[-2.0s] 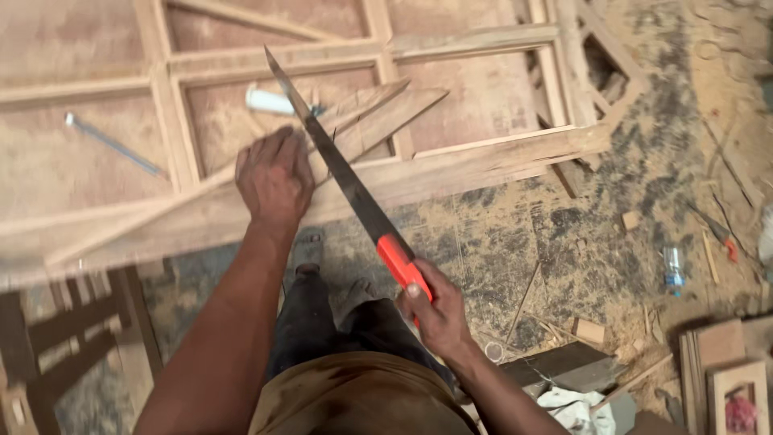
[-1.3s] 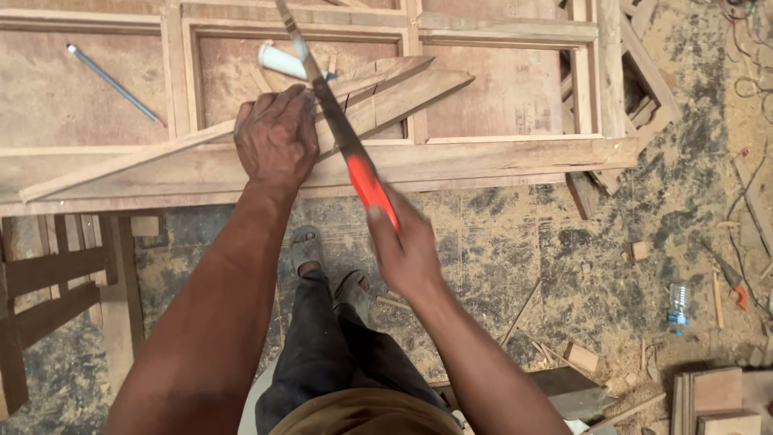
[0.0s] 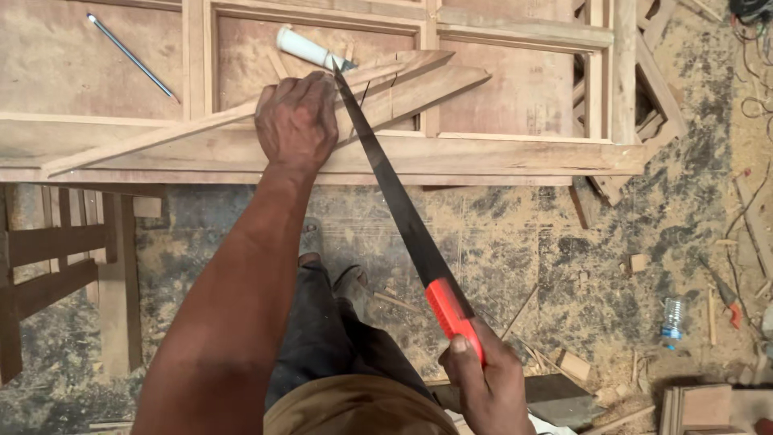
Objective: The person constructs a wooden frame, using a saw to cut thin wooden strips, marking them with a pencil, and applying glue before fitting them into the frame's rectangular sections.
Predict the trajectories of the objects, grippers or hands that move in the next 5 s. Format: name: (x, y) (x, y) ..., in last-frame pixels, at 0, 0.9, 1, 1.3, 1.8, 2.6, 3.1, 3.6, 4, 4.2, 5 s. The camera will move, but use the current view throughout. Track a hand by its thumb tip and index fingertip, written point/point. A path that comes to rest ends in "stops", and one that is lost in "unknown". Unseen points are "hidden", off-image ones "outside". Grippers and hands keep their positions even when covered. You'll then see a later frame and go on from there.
hand saw with red handle: (408, 227) (388, 178) (412, 227) (357, 101) (365, 119) (413, 207) (537, 103) (484, 101) stops
short thin wooden strip: (236, 115) (241, 110) (244, 112) (245, 118) (240, 114) (226, 110) (71, 105) outside outside (40, 67) (9, 41)
left hand: (327, 95)/(326, 87) (328, 84)/(325, 76) (331, 87)/(328, 78) (335, 91)/(330, 82) (331, 91)/(330, 83) (325, 85)/(325, 74) outside outside outside outside outside
right hand: (455, 330)/(442, 313) (423, 271)/(422, 234) (445, 317)/(437, 295) (400, 205)/(400, 180) (398, 209)/(397, 185) (447, 313)/(435, 291) (510, 165)/(535, 149) (28, 202)/(41, 215) (36, 149)/(50, 141) (78, 104)/(98, 99) (154, 50)/(160, 47)

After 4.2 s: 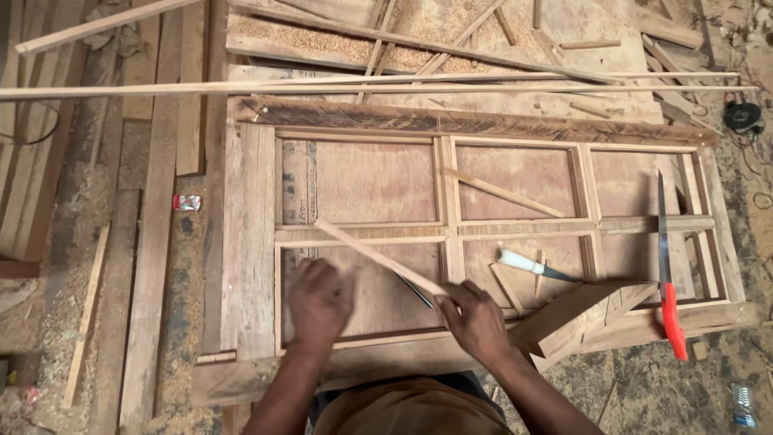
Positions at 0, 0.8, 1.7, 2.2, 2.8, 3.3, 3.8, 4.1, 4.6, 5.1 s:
short thin wooden strip: (393, 266) (368, 249) (374, 250) (371, 256) (370, 249) (368, 256) (365, 245) (346, 201) (355, 222) (355, 230)
chisel with white handle: (534, 267) (534, 267) (534, 267) (534, 267) (534, 267) (534, 267) (534, 267) (534, 267) (537, 275) (540, 282)
left hand: (358, 268)/(345, 282) (368, 255)/(358, 241) (367, 254)/(357, 253) (359, 256)/(353, 255) (361, 253)/(360, 245) (360, 253)/(360, 245) (359, 236)/(359, 232) (335, 215)/(329, 220) (351, 229)/(342, 231) (354, 235)/(345, 235)
right hand: (441, 297)/(440, 287) (448, 239)/(444, 233) (435, 248)/(431, 239) (435, 254)/(431, 246) (397, 275)/(405, 246) (411, 274)/(410, 254) (479, 244)/(472, 236) (454, 256)/(445, 248) (492, 274)/(489, 277) (447, 262)/(444, 250)

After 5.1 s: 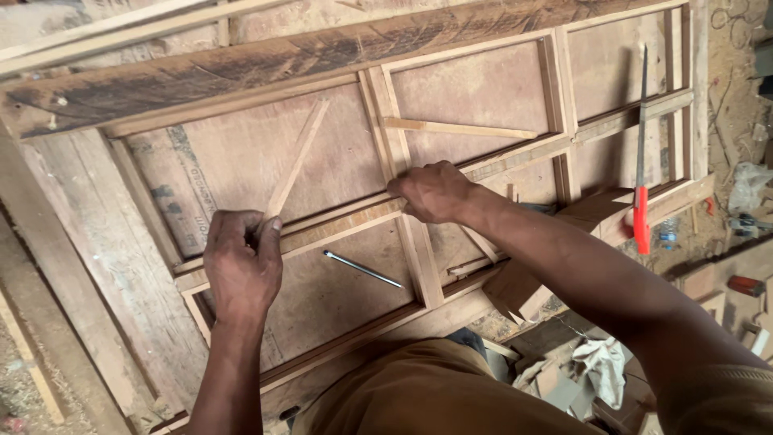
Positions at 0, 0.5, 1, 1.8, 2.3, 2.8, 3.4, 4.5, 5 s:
short thin wooden strip: (273, 211) (249, 215) (253, 208) (256, 210) (249, 200) stops
chisel with white handle: (515, 216) (517, 217) (524, 173) (424, 112) (416, 128) (429, 169) (423, 198) (438, 194) (437, 268)
left hand: (274, 221)/(261, 223) (256, 220)/(230, 203) (259, 217)/(239, 202) (255, 212)/(240, 203) (253, 207)/(239, 199) (262, 211)/(245, 196) (258, 208)/(243, 198) (251, 206)/(238, 198) (260, 210)/(242, 195)
right hand: (404, 209)/(399, 190) (507, 229)/(514, 205) (547, 127)/(551, 135) (413, 56)/(409, 65) (406, 87)/(406, 83) (441, 139)/(441, 131) (420, 180)/(423, 179) (433, 169)/(446, 166) (424, 309)/(425, 292)

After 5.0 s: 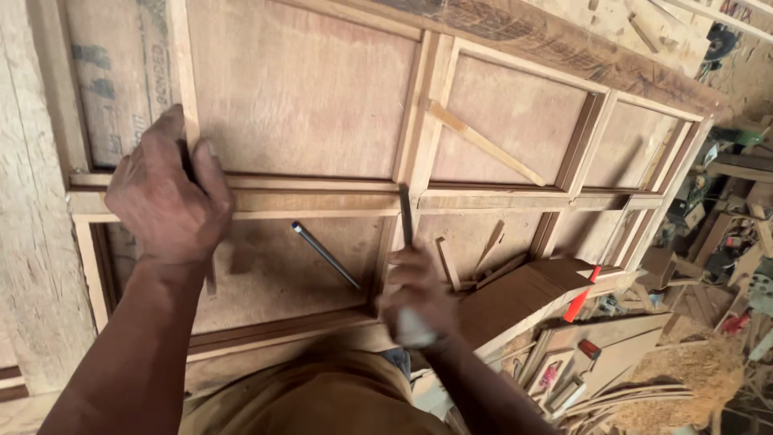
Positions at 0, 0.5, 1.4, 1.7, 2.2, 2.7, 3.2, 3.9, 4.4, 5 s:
short thin wooden strip: (191, 127) (188, 123) (185, 127) (181, 123) (177, 129) (173, 122) (149, 104) (274, 180) (242, 190) (250, 192)
chisel with white handle: (411, 268) (487, 129) (454, 246) (442, 261) (470, 195) (438, 182) (424, 94) (415, 188) stops
left hand: (199, 139)/(177, 112) (189, 133)/(169, 112) (178, 138)/(160, 118) (183, 141)/(159, 117) (185, 143)/(160, 124) (181, 132)/(158, 110) (161, 128)/(137, 96) (259, 205)/(275, 166) (240, 192)/(277, 173) (246, 194)/(254, 184)
right hand: (383, 313)/(385, 294) (495, 93)/(498, 75) (486, 310)/(457, 276) (470, 314)/(445, 275) (538, 188)/(507, 172) (426, 170)/(460, 164) (428, 50)/(445, 40) (433, 210)/(439, 188) (368, 187)/(366, 174) (305, 245)/(327, 189)

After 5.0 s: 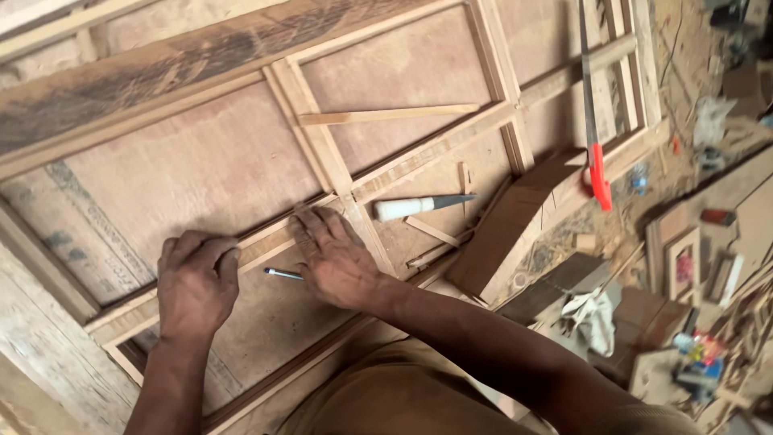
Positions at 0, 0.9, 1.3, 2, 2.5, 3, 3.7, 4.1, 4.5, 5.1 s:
hand saw with red handle: (589, 109) (589, 109) (589, 109) (589, 109) (589, 109) (589, 109) (589, 109) (589, 109) (566, 101) (596, 195)
wooden miter box: (517, 227) (517, 227) (513, 171) (472, 178) (464, 183) (478, 182) (443, 190) (441, 201) (417, 189) (430, 199)
short thin wooden strip: (248, 242) (220, 219) (179, 222) stops
long thin wooden strip: hidden outside outside outside outside (330, 48) (381, 104) (490, 154) (496, 152) (542, 134)
long thin wooden strip: hidden outside outside outside outside (514, 107) stops
left hand: (232, 252)/(234, 242) (262, 219)/(264, 207) (250, 162)/(247, 150) outside outside (199, 228)/(192, 239) (253, 317)/(246, 317) (375, 331)/(359, 318) (399, 296)/(377, 287) (424, 254)/(397, 228)
right hand: (298, 267)/(295, 217) (368, 279)/(362, 261) (435, 224)/(440, 211) (426, 216)/(434, 212) (408, 241)/(413, 238) (385, 207)/(393, 209) (377, 278)/(394, 273) (458, 253)/(461, 251) (531, 166)/(548, 139) (539, 242)/(554, 221)

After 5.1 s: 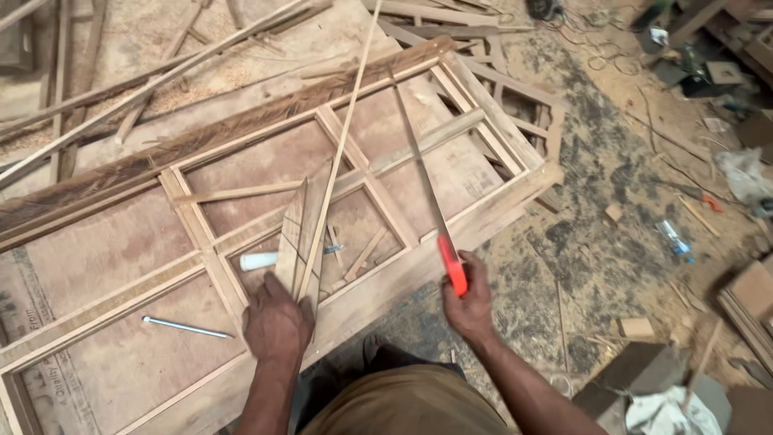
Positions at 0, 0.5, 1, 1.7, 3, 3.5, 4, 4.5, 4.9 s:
hand saw with red handle: (432, 203) (347, 269) (333, 282) (327, 267) (351, 300) (353, 302) (333, 270) (490, 319) (429, 193)
wooden miter box: (302, 248) (315, 222) stops
long thin wooden strip: (337, 163) (321, 178) (313, 198) (315, 205) (307, 215) (313, 211) (316, 202) (356, 126) (356, 126)
left hand: (306, 300)/(265, 271) (306, 276)/(279, 260) (303, 275)/(277, 259) (307, 265)/(274, 262) (302, 256)/(267, 255) (306, 254)/(273, 253) (305, 258)/(271, 256) (299, 336)/(280, 332) outside
right hand: (450, 281)/(461, 257) (370, 355)/(373, 338) (365, 333)/(367, 315) (361, 317)/(361, 292) (396, 368)/(387, 341) (391, 368)/(390, 339) (363, 318)/(361, 298) (511, 391)/(512, 364) (445, 249)/(450, 229)

